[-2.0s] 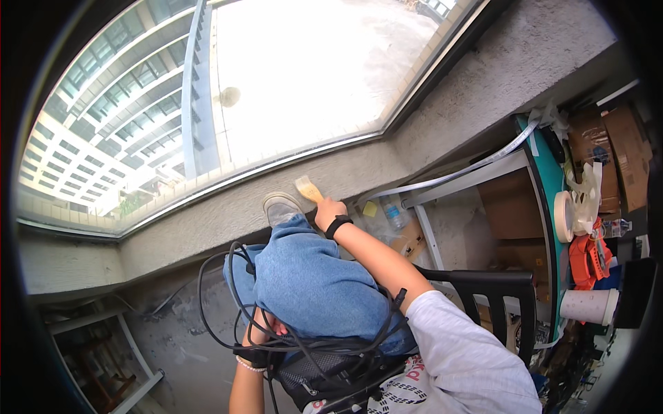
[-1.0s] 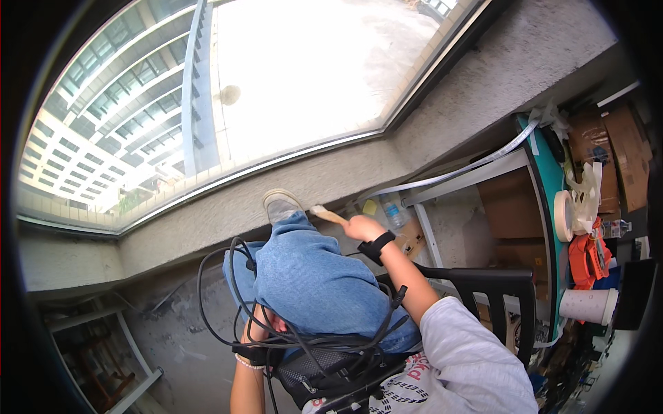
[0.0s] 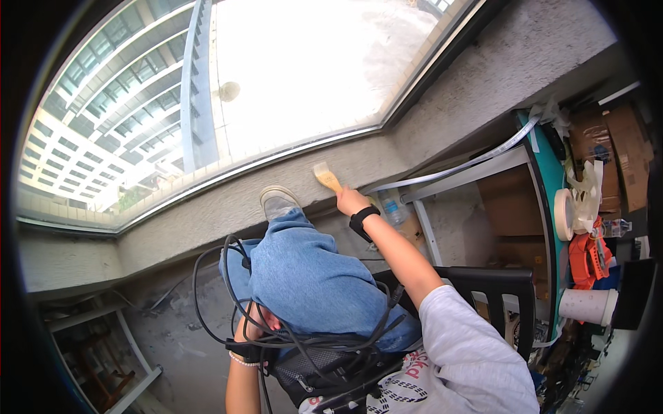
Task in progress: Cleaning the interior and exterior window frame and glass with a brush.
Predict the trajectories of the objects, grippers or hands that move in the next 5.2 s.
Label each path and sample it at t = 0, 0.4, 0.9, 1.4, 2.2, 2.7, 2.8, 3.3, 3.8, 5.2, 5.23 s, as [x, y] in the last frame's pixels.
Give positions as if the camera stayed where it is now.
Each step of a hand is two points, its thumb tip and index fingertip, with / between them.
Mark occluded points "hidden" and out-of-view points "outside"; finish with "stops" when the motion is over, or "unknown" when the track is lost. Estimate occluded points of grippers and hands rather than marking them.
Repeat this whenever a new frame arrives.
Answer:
wooden-handled paintbrush: [328, 179] [332, 196] [325, 216] [309, 175] [322, 202] [324, 209] [325, 210] [324, 212] [328, 223] [330, 196] [331, 195]
right hand: [338, 193]/[345, 192] [343, 213]/[351, 212] [343, 226]/[353, 229] [323, 192]/[327, 191] [335, 222]/[341, 219] [337, 232]/[343, 228] [338, 233]/[344, 229] [336, 236]/[343, 232] [340, 236]/[348, 234] [341, 220]/[345, 211] [342, 221]/[345, 212]

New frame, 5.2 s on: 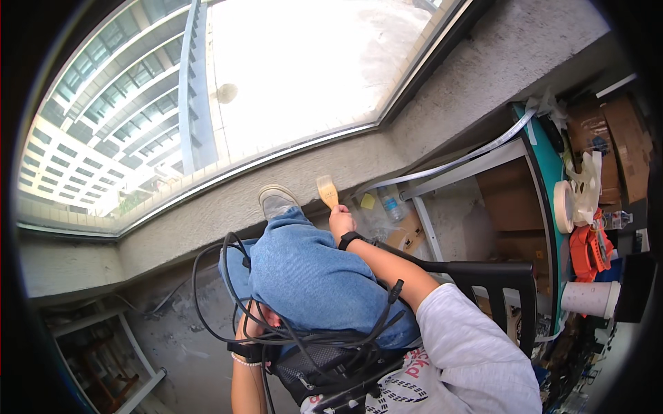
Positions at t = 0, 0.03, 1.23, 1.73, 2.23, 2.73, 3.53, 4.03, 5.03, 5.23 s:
wooden-handled paintbrush: [328, 194] [330, 193] hidden [330, 208] [342, 197] [338, 199] [331, 201] [342, 194] [348, 186] [339, 193]
right hand: [340, 217]/[344, 209] [341, 218]/[344, 209] [336, 249]/[339, 248] [342, 218]/[350, 222] [354, 206]/[358, 214] [347, 217]/[353, 217] [341, 213]/[347, 222] [349, 212]/[357, 216] [356, 203]/[361, 211] [345, 214]/[352, 219]

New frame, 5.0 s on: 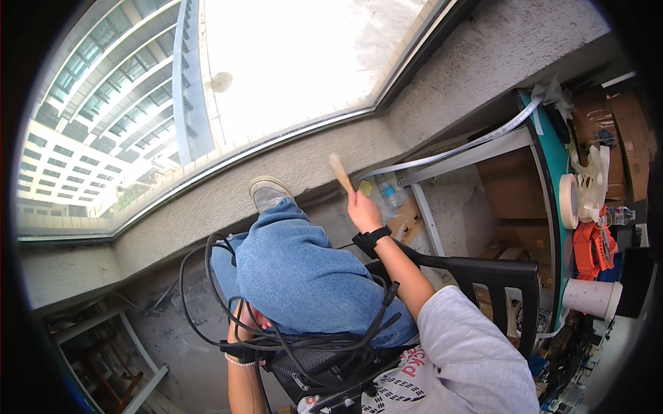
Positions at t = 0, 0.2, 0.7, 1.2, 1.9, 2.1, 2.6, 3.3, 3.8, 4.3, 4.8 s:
wooden-handled paintbrush: [342, 175] [333, 182] [330, 186] [325, 185] [320, 193] [310, 198] [325, 182] stops
right hand: [351, 193]/[356, 200] [340, 204]/[347, 209] [336, 209]/[344, 211] [338, 215]/[340, 203] [333, 213]/[338, 211] [329, 216]/[335, 215] [336, 204]/[342, 209] [332, 211]/[339, 213] stops

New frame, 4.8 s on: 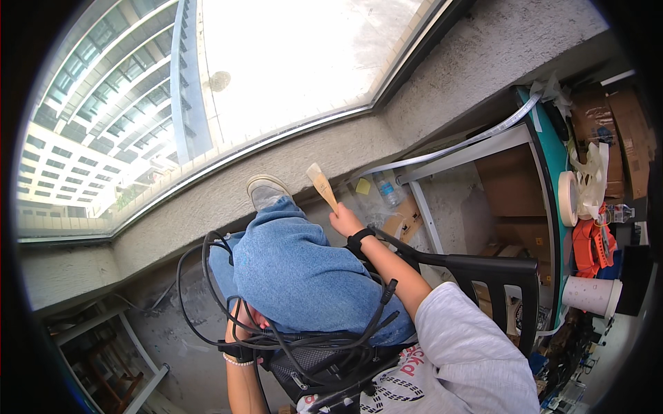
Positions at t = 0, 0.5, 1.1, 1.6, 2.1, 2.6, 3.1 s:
wooden-handled paintbrush: [322, 185] [318, 189] [313, 193] [315, 195] [314, 199] [313, 200] [308, 202]

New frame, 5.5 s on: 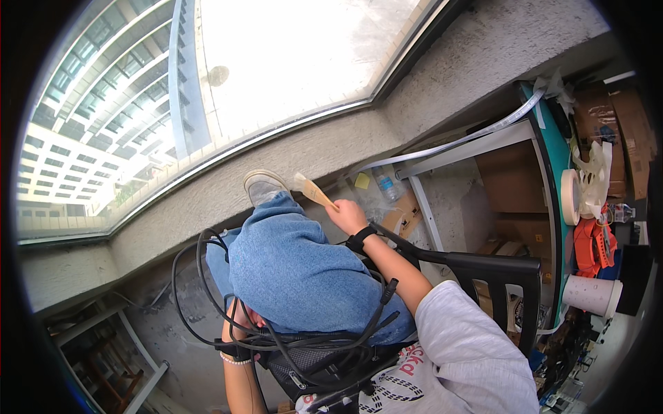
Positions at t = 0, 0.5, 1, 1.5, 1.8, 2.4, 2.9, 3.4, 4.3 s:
wooden-handled paintbrush: [314, 191] [314, 191] [318, 185] [327, 174] [323, 177] [321, 186] [321, 185] [365, 167] [352, 169]
right hand: [328, 206]/[335, 210] [328, 205]/[335, 210] [333, 201]/[340, 208] [339, 194]/[344, 201] [337, 196]/[343, 201] [337, 204]/[343, 208] [335, 202]/[344, 207] [363, 184]/[363, 193] [354, 188]/[354, 195]

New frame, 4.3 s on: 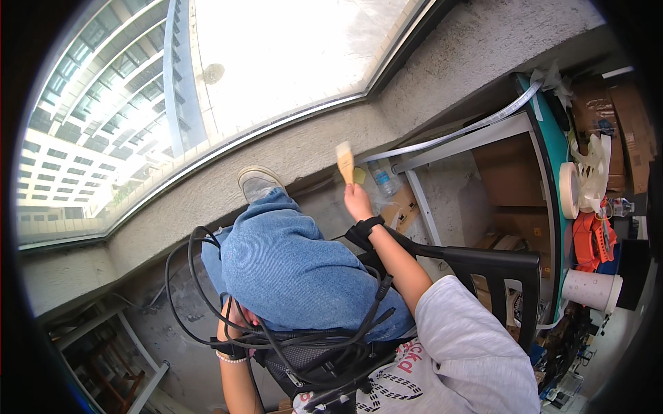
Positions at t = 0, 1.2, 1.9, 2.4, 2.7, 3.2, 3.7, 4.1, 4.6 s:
wooden-handled paintbrush: [346, 165] [297, 186] [336, 164] [323, 169] [333, 165] [319, 169] [297, 184] [336, 161] [316, 172]
right hand: [348, 183]/[348, 190] [317, 203]/[323, 207] [341, 187]/[345, 191] [335, 189]/[340, 194] [340, 187]/[345, 191] [329, 193]/[335, 196] [317, 202]/[324, 204] [341, 186]/[346, 190] [329, 194]/[334, 197]

